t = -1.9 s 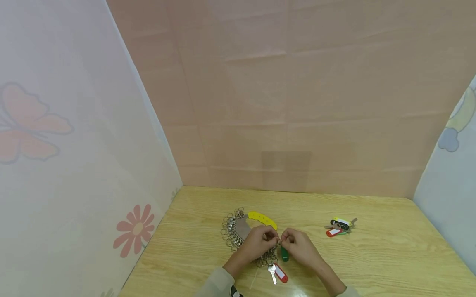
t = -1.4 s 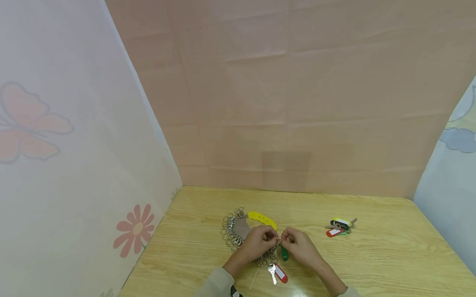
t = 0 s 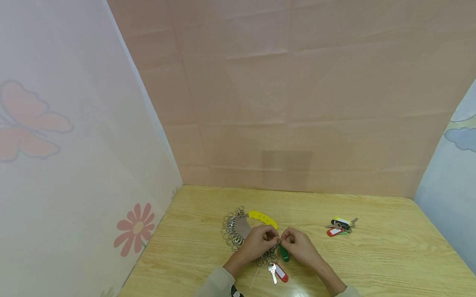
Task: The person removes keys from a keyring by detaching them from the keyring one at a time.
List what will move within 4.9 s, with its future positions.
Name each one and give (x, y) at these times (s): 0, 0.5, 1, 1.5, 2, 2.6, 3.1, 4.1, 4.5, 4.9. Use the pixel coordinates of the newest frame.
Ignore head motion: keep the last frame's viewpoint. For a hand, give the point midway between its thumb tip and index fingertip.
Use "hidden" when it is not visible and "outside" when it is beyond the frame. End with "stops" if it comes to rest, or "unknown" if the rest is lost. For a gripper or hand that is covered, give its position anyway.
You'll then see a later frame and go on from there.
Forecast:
key with green tag: (284, 252) (285, 251) (285, 250) (285, 250) (285, 246) (287, 240) (291, 234) (303, 223) (307, 221) (312, 219)
right hand: (285, 245) (285, 245) (286, 245) (288, 245) (291, 243) (293, 236) (296, 230) (309, 219) (314, 217) (319, 215)

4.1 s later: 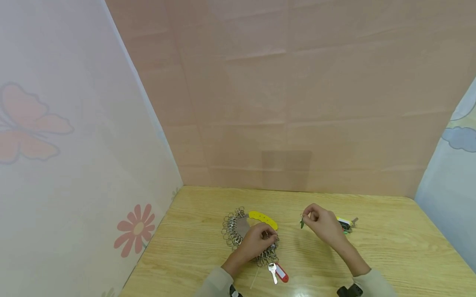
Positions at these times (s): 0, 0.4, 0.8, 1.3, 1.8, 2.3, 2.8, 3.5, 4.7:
key with green tag: (303, 223) (307, 221) (312, 219) (319, 217) (322, 218) (326, 222) (328, 227) (327, 226) (322, 225)
right hand: (309, 219) (314, 217) (319, 215) (326, 213) (329, 214) (334, 219) (341, 223) (345, 228) (328, 232)

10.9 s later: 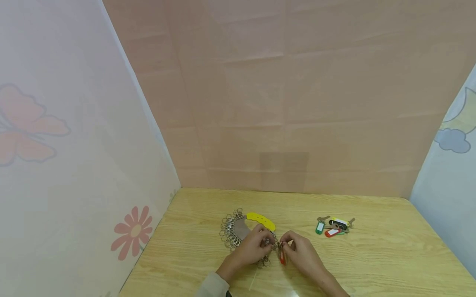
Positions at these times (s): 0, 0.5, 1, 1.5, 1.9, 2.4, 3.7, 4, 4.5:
key with red tag: (281, 254) (281, 254) (282, 255) (281, 255) (283, 245) (286, 244) (287, 254) stops

